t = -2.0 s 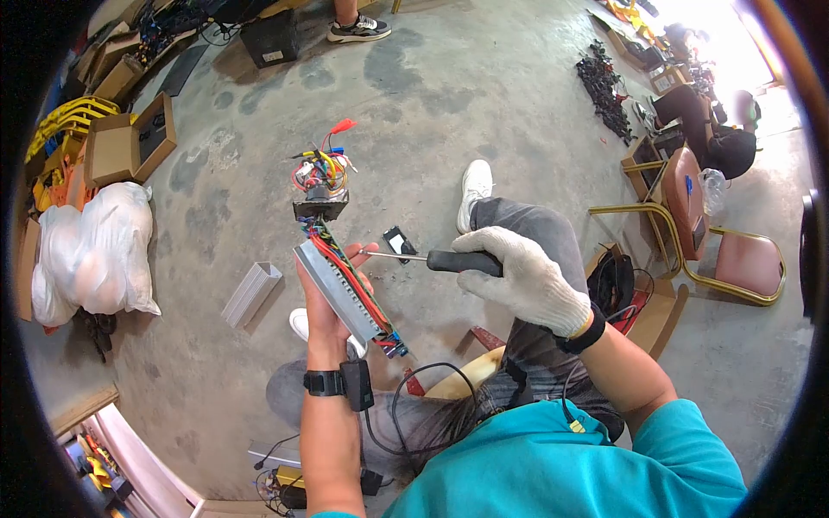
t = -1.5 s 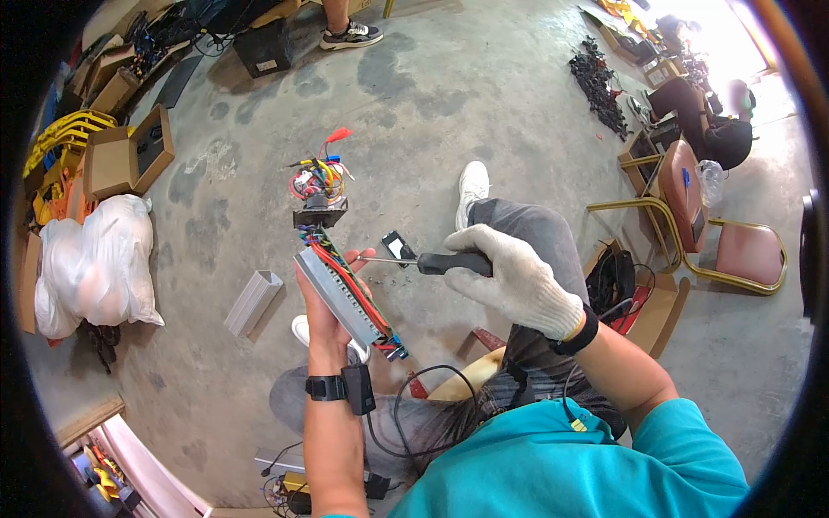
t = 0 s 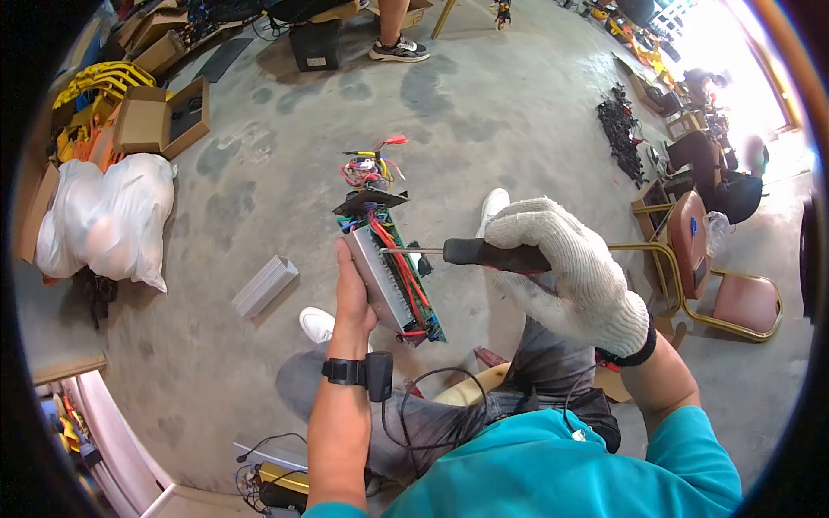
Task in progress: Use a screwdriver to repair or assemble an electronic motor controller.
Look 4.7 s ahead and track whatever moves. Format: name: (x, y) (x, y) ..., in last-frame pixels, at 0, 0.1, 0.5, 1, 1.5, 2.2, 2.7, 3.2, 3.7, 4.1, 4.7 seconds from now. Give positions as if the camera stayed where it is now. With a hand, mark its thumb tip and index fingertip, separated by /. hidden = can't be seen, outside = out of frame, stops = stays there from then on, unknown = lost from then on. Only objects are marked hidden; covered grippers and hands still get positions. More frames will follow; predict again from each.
screwdriver with black and red handle: (468, 253) (462, 252) (450, 249) (449, 246) (444, 246) (444, 242) (446, 238) (446, 247) (443, 242) (445, 240) (457, 240)
right hand: (501, 277)/(498, 236) (497, 275)/(493, 237) (490, 271)/(476, 232) (488, 264)/(475, 234) (484, 264)/(469, 236) (481, 252)/(473, 199) (491, 244)/(483, 188) (487, 258)/(478, 208) (483, 252)/(477, 207) (488, 250)/(482, 212) (497, 244)/(497, 212)

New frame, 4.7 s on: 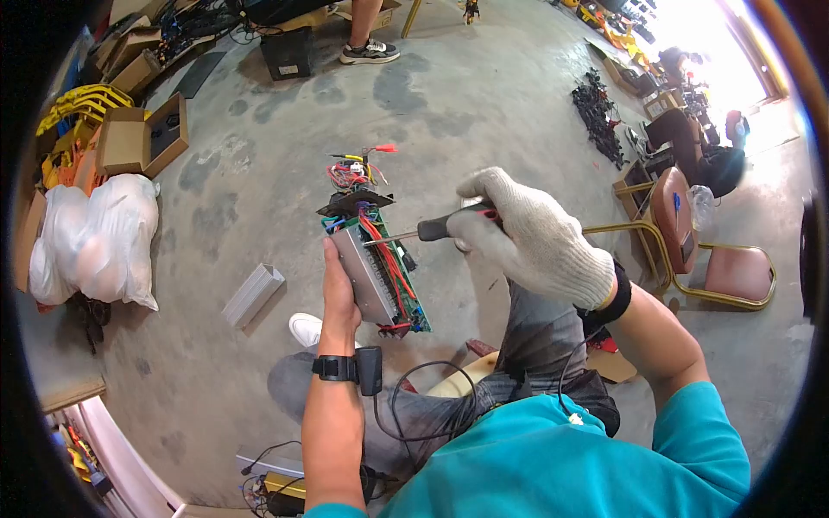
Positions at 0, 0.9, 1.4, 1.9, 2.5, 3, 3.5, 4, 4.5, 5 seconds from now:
motor controller circuit board with heatsink and wires: (370, 259) (369, 260) (367, 259) (370, 257) (373, 256) (332, 250) (319, 264) (343, 230) (352, 223) (349, 235)
screwdriver with black and red handle: (434, 229) (429, 227) (430, 229) (425, 233) (417, 235) (488, 158) (442, 199) (443, 221) stops
left hand: (321, 235)/(362, 231) (319, 235)/(362, 230) (319, 236)/(357, 230) (316, 237)/(359, 231) (321, 238)/(365, 232) (275, 252)/(313, 228) (295, 248)/(333, 229) (332, 217)/(363, 207) (334, 210)/(365, 203) (329, 222)/(367, 210)
right hand: (474, 230)/(471, 198) (464, 229)/(460, 198) (466, 233)/(459, 203) (459, 246)/(439, 217) (449, 254)/(426, 219) (523, 167)/(520, 150) (447, 195)/(451, 209) (440, 219)/(450, 230) stops

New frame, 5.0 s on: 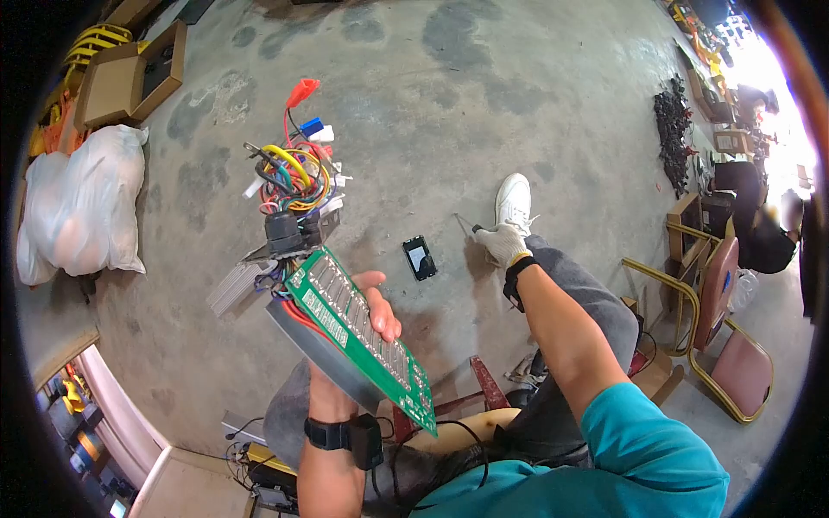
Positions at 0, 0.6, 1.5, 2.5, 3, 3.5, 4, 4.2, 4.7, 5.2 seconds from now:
motor controller circuit board with heatsink and wires: (342, 316) (346, 318) (346, 335) (349, 335) (346, 337) (351, 346) (356, 338) (358, 341) (368, 334) (369, 332)
screwdriver with black and red handle: (478, 231) (513, 308) (480, 377) (477, 380) (482, 379) (482, 385) (508, 393) (567, 455) outside (424, 512)
left hand: (313, 293)/(374, 270) (306, 292)/(374, 272) (286, 299)/(373, 289) (271, 301)/(378, 285) (285, 298)/(372, 289) (272, 304)/(374, 306) (275, 300)/(375, 293) (267, 305)/(359, 285) (280, 302)/(359, 280) (283, 301)/(362, 279)
right hand: (473, 230)/(481, 239) (545, 327)/(529, 335) (512, 405)/(504, 387) (501, 408)/(498, 377) (506, 406)/(502, 379) (520, 416)/(540, 374) (548, 418)/(576, 387) (611, 483)/(648, 463) outside outside

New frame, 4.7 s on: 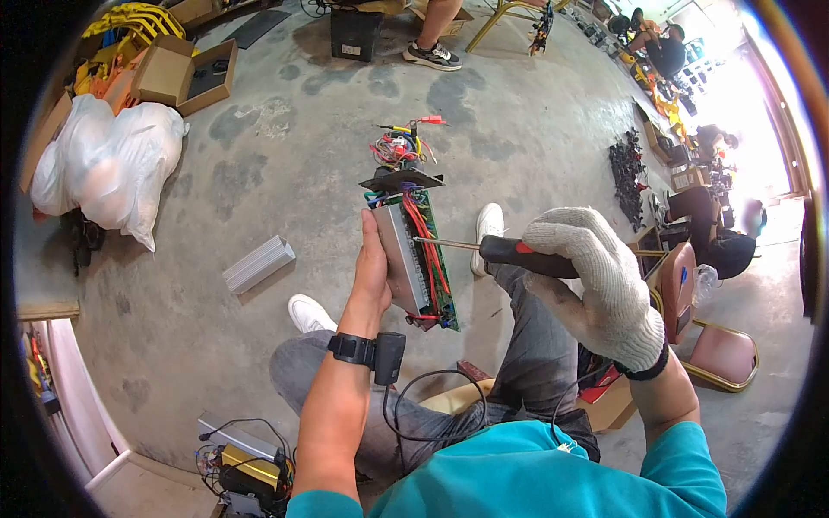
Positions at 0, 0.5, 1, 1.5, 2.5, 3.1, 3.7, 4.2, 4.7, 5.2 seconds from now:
screwdriver with black and red handle: (497, 250) (489, 242) (486, 240) (487, 236) (490, 236) (487, 234) (486, 239) (483, 234) stops
right hand: (535, 275)/(536, 233) (529, 268)/(519, 231) (528, 265)/(515, 229) (530, 259)/(520, 205) (529, 259)/(531, 194) (521, 262)/(526, 204) (523, 260)/(530, 196) (510, 263)/(520, 207) (525, 256)/(528, 197) (514, 261)/(522, 196)

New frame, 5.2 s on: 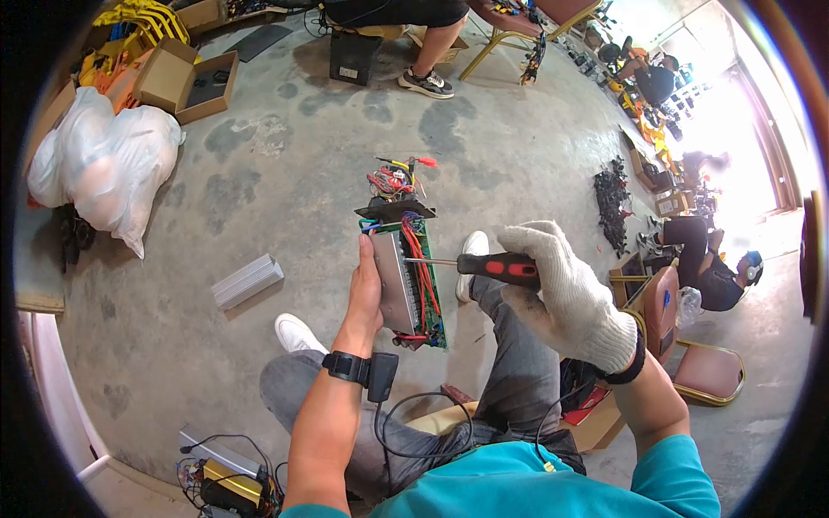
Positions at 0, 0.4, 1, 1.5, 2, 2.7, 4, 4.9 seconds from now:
motor controller circuit board with heatsink and wires: (403, 267) (404, 267) (405, 267) (405, 267) (404, 266) (404, 265) (401, 263) (343, 271)
screwdriver with black and red handle: (473, 264) (475, 263) (475, 265) (476, 264) (471, 268) (475, 262) (475, 262) (457, 255)
left hand: (357, 232)/(399, 238) (358, 231)/(399, 238) (359, 231)/(400, 240) (360, 231)/(401, 240) (359, 231)/(402, 239) (358, 231)/(402, 237) (356, 231)/(399, 236) (324, 246)/(361, 233)
right hand: (502, 288)/(513, 229) (511, 283)/(512, 226) (505, 290)/(507, 228) (511, 288)/(515, 225) (506, 293)/(509, 232) (509, 283)/(516, 218) (510, 280)/(509, 245) (463, 258)/(463, 272)

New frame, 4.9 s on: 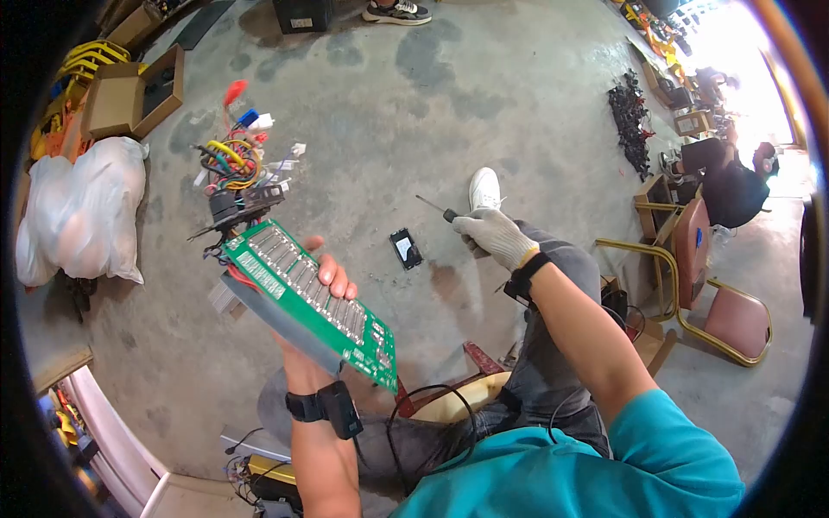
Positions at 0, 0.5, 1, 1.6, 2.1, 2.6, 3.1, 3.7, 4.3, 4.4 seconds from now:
motor controller circuit board with heatsink and wires: (297, 286) (308, 268) (284, 267) (329, 276) (351, 280) (354, 278) (350, 270) (351, 270) (361, 271) (360, 271)
screwdriver with black and red handle: (451, 216) (422, 218) (418, 216) (481, 247) (496, 307) (496, 302) stops
left hand: (267, 264)/(310, 231) (299, 249)/(332, 227) (287, 251)/(319, 220) (293, 256)/(353, 234) (315, 255)/(376, 247) (309, 248)/(376, 246) (298, 249)/(374, 243) stops
right hand: (458, 220)/(461, 235) (420, 220)/(432, 228) (417, 219)/(427, 227) (509, 264)/(498, 258) (524, 330)/(512, 309) (525, 326)/(515, 306) (518, 327)/(511, 305) (516, 327)/(514, 299) (523, 324)/(527, 293) (523, 323)/(529, 290)

